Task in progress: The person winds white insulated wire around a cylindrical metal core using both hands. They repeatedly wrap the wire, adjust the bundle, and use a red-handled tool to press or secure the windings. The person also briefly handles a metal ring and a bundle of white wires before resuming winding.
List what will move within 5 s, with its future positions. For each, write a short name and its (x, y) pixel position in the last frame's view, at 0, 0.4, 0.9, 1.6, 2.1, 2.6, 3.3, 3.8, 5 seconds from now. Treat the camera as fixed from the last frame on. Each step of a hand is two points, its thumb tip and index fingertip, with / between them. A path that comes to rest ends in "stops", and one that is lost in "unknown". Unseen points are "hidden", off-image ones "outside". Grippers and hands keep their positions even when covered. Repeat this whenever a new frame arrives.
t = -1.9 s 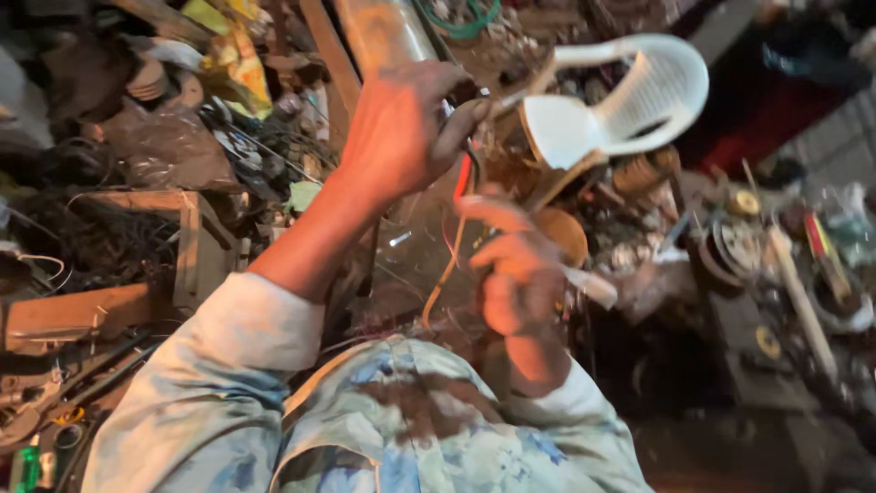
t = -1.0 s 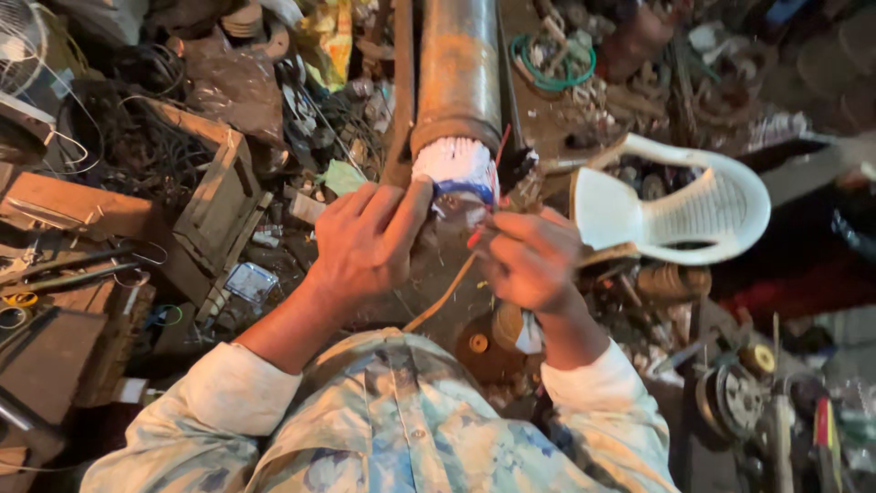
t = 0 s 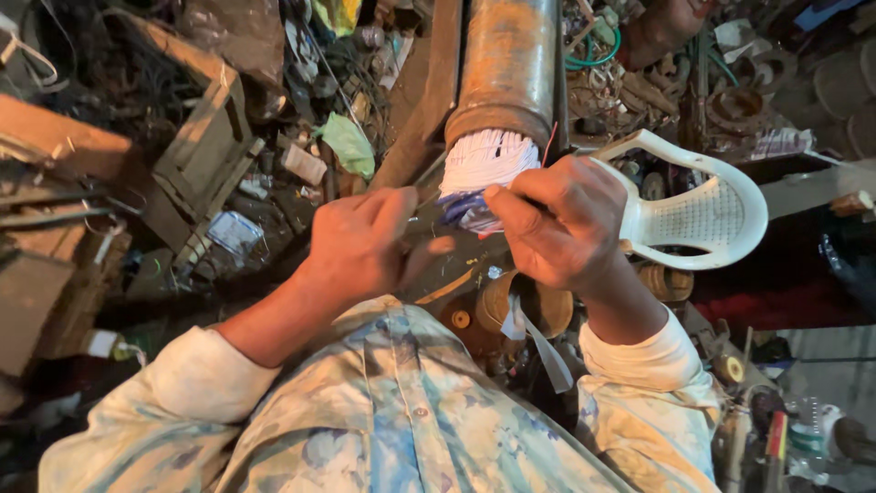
metal cylinder stator with white windings: (506, 68) (503, 71) (502, 72) (494, 65) (498, 48) (480, 57) (484, 42) (514, 58) (512, 46)
gray flat cable with blue taped end: (449, 285) (449, 285) (449, 285) (449, 285) (482, 244) (444, 270) (477, 309) (505, 291) (571, 230)
left hand: (447, 235)/(410, 204) (458, 219)/(428, 217) (452, 217)/(425, 208) (443, 210)/(414, 201) (504, 200)/(515, 145) (462, 192)/(488, 159) (492, 210)/(481, 142) (493, 166)/(520, 150) (491, 246)/(509, 250)
right hand: (503, 197)/(490, 193) (489, 199)/(485, 186) (488, 221)/(488, 212) (483, 216)/(480, 208) (492, 245)/(507, 237) (472, 216)/(484, 211) (516, 194)/(534, 187) (509, 217)/(546, 199) (570, 286)/(528, 281)

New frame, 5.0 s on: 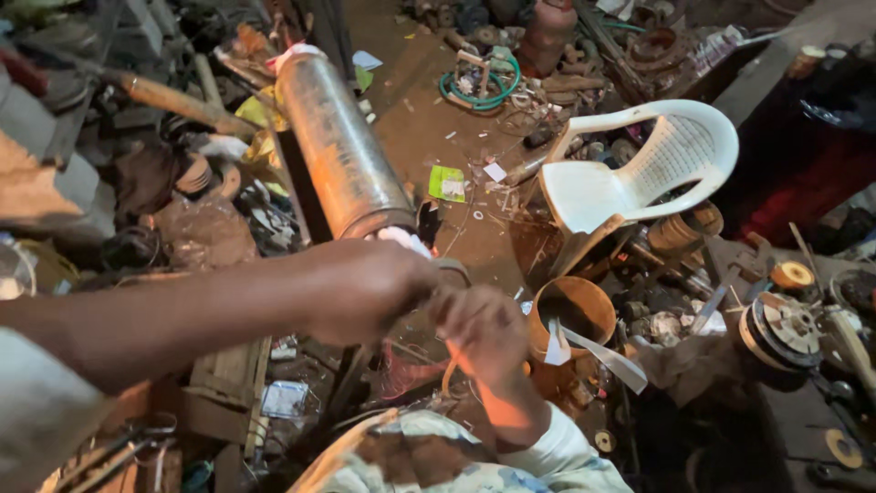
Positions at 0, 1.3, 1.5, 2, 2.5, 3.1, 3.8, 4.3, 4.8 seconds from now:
thin red tie wire: hidden (397, 288) (395, 290) (407, 287) (405, 274) (407, 288) (408, 306) (409, 285) (410, 264)
left hand: (406, 322)/(430, 314) (390, 337)/(383, 320) (413, 348)/(380, 310) (399, 308)/(401, 294) (396, 311)/(400, 284) (409, 300)/(411, 290) (406, 261)/(403, 254) (416, 291)/(382, 298) (380, 290)/(356, 245)
right hand: (485, 321)/(450, 336) (414, 329)/(395, 301) (416, 337)/(392, 300) (426, 314)/(420, 309) (434, 270)/(427, 264) (427, 301)/(437, 292) (419, 327)/(426, 326) (379, 318)/(385, 314) (447, 269)/(447, 253)

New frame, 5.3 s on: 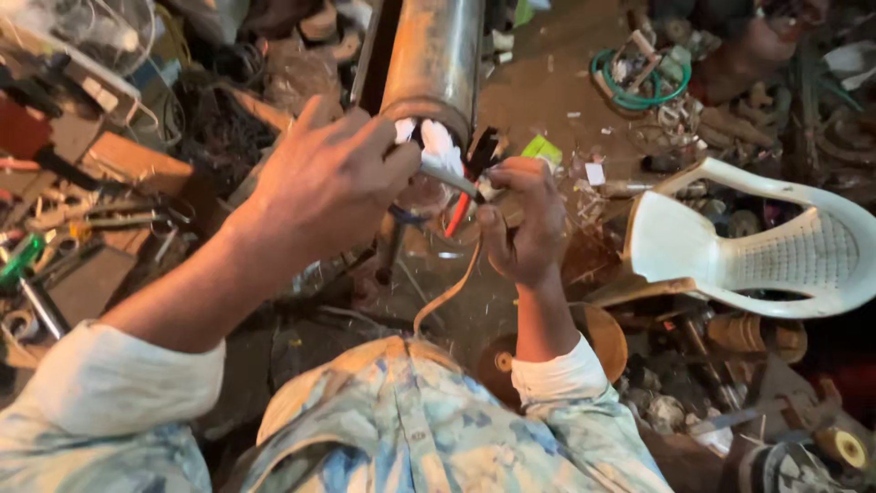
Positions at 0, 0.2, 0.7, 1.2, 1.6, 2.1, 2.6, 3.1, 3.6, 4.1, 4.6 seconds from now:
red-handled pliers: (468, 185) (468, 185) (502, 136) (670, 211) (439, 281) (422, 234) (421, 234) (629, 213) (539, 152) (470, 192) (469, 187)
thin red tie wire: (384, 157) (387, 159) (392, 165) (387, 185) (388, 186) (380, 203) (388, 205) (359, 274) (397, 301) (384, 294) (370, 288)
gray flat cable with blue taped end: (472, 194) (477, 212) (475, 204) stops
left hand: (419, 190)/(391, 171) (383, 178)/(387, 162) (365, 187)/(358, 180) (365, 223)/(362, 214) (370, 212)/(363, 209) (373, 216)/(366, 213) (373, 225)/(373, 219) (340, 282)/(333, 273) (395, 329)/(389, 320) (358, 306)/(355, 294) (366, 294)/(373, 262)
right hand: (494, 209)/(504, 190) (504, 188)/(506, 175) (486, 161)/(486, 153) (680, 252)/(628, 261) (473, 352)/(424, 293) (447, 301)/(410, 245) (441, 296)/(403, 256) (582, 238)/(610, 197) (531, 199)/(544, 165) (453, 213)/(464, 193) (404, 307)/(413, 290)

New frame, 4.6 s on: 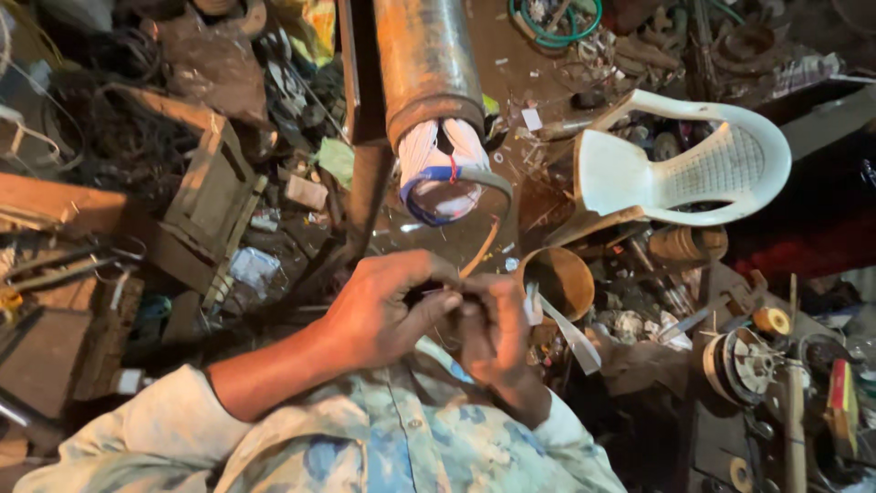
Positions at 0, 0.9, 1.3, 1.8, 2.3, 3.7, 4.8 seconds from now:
metal cylinder stator with white windings: (427, 66) (427, 66) (446, 59) (408, 80) (348, 60) (427, 54) (437, 48)
thin red tie wire: (441, 290) (497, 309) (469, 255) (415, 262) hidden hidden hidden
gray flat cable with blue taped end: (505, 199) (505, 199) (505, 184) (478, 160) (407, 142) hidden hidden
left hand: (459, 300)/(458, 267) (487, 238)/(459, 214) (435, 193)/(410, 185) (403, 182)/(410, 189) (326, 129)/(334, 146) outside outside
right hand: (473, 301)/(477, 282) (545, 272)/(553, 264) (474, 210)/(480, 173) (432, 192)/(458, 176) (356, 215)/(397, 156) (547, 237)/(543, 246) (483, 97)/(459, 70)

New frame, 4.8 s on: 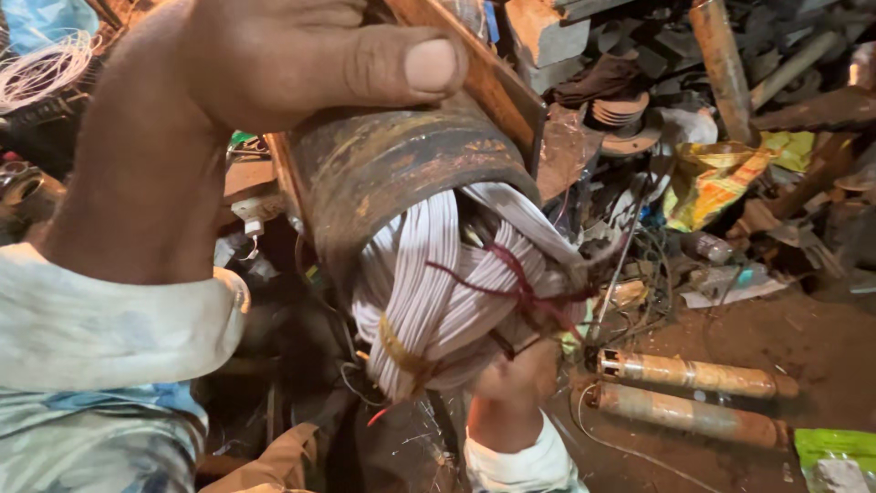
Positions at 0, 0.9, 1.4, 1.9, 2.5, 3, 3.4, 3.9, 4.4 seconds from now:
metal cylinder stator with white windings: (404, 157) (412, 163) (439, 165) (472, 172) (434, 181) (348, 77) (374, 60) (430, 103) (329, 63)
thin red tie wire: hidden hidden hidden hidden hidden hidden hidden (305, 333) (61, 345)
gray flat cable with blue taped end: hidden hidden hidden hidden hidden hidden (186, 5) (238, 87) (190, 13)
left hand: (423, 76)/(437, 61) (411, 65)/(456, 34) (444, 57)/(511, 18) (461, 66)/outside (471, 76)/(479, 84) (506, 144)/(533, 22) (313, 187)/(437, 57) outside (209, 53)/(247, 20)
right hand: (519, 325)/(559, 271) (557, 302)/(603, 254) (562, 305)/(604, 254) (552, 308)/(591, 256) (539, 316)/(574, 266) (642, 454)/(686, 393) outside/(305, 491) outside outside

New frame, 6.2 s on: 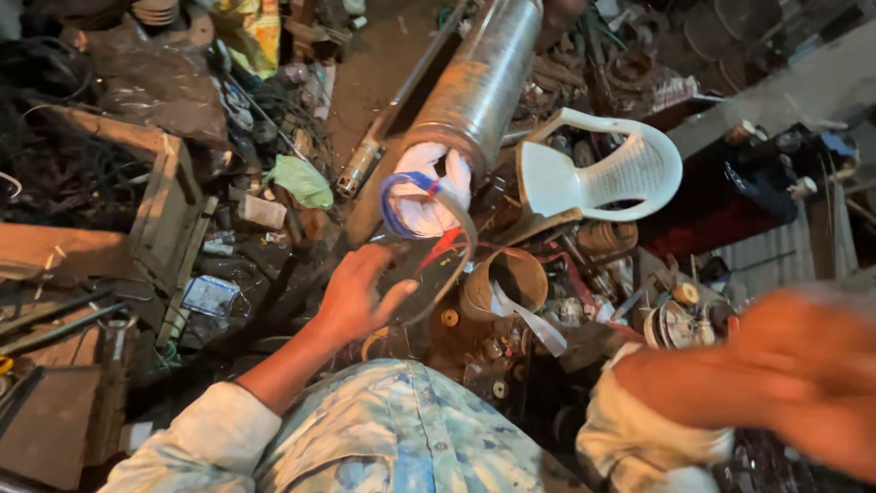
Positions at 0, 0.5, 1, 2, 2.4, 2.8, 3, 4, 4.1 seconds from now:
thin red tie wire: hidden (412, 287) (440, 264) (497, 217) (443, 256) (487, 237) (490, 277) (491, 223) (506, 218)
gray flat cable with blue taped end: (469, 236) (449, 221) (452, 202) (438, 235) (437, 222) (461, 226) stops
left hand: (407, 274)/(397, 248) (414, 204)/(420, 211) (431, 221)/(450, 225) (408, 230)/(405, 220) (414, 228)/(417, 220) (417, 230)/(407, 198) (420, 210)/(401, 149) (439, 197)/(423, 137) (445, 199)/(424, 135)

